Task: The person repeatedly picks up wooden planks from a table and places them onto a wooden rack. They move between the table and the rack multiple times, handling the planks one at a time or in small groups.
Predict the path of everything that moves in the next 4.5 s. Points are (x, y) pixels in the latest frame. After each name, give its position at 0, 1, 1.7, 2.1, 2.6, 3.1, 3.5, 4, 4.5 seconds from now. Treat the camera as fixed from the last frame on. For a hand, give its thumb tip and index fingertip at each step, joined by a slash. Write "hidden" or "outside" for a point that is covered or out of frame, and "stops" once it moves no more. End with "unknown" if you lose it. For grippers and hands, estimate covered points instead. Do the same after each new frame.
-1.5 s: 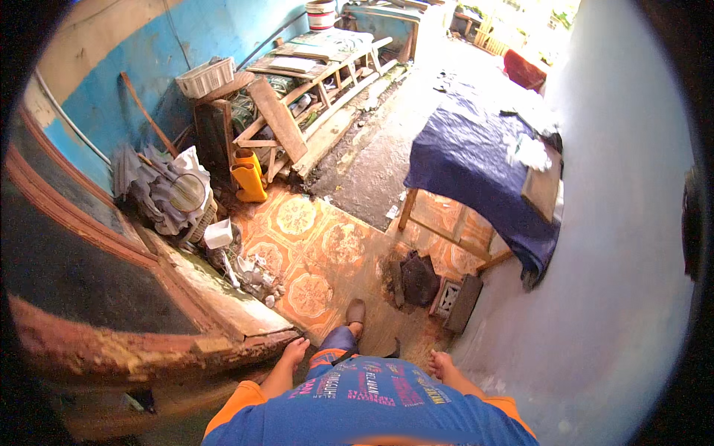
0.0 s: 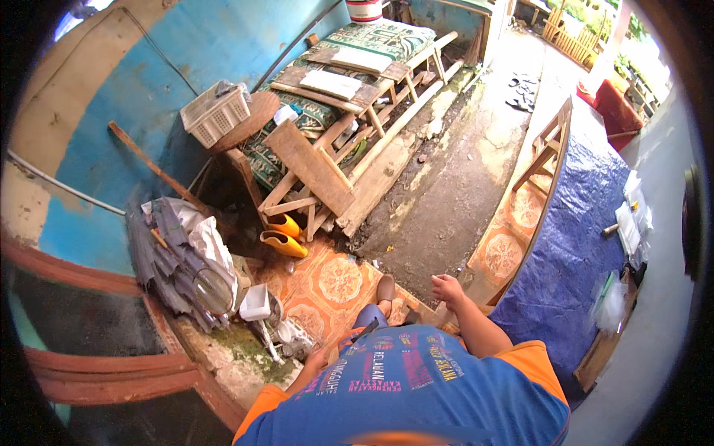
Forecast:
wooden plank with two adjoining white slabs: (359, 60) (359, 60) (359, 60) (359, 60) (360, 63) (360, 55) (378, 56) (452, 66) (533, 117)
left hand: (326, 345)/(326, 344) (352, 221)/(349, 226) (417, 168)/(407, 161) (415, 140)/(409, 133) (405, 129)/(398, 125) unknown
right hand: (432, 278)/(432, 281) (464, 198)/(464, 202) (446, 122)/(445, 131) (426, 98)/(428, 109) (400, 80)/(399, 86) (397, 78)/(393, 79) (420, 85)/(414, 88) (490, 123)/(485, 120) (541, 199)/(543, 193)

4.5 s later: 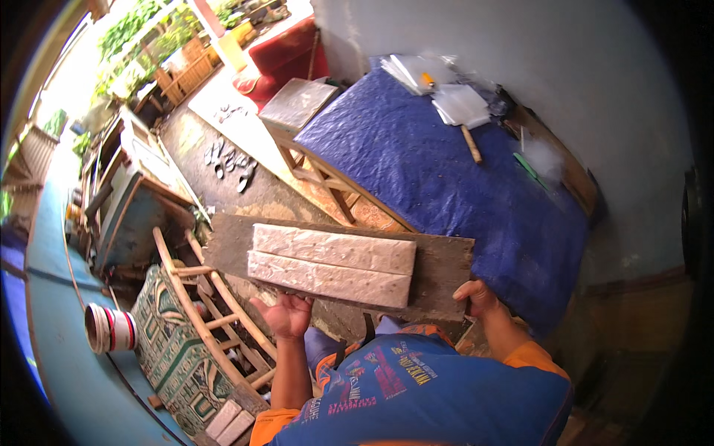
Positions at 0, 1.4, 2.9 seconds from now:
wooden plank with two adjoining white slabs: (335, 266) (424, 186) (414, 144)
wooden-handled knife: (469, 139) (469, 139) (427, 153)
left hand: (250, 299)/(282, 271) (346, 169)/(376, 191) (364, 169)/(358, 145)
right hand: (461, 296)/(443, 277) (527, 240)/(537, 242) (437, 169)/(447, 165)

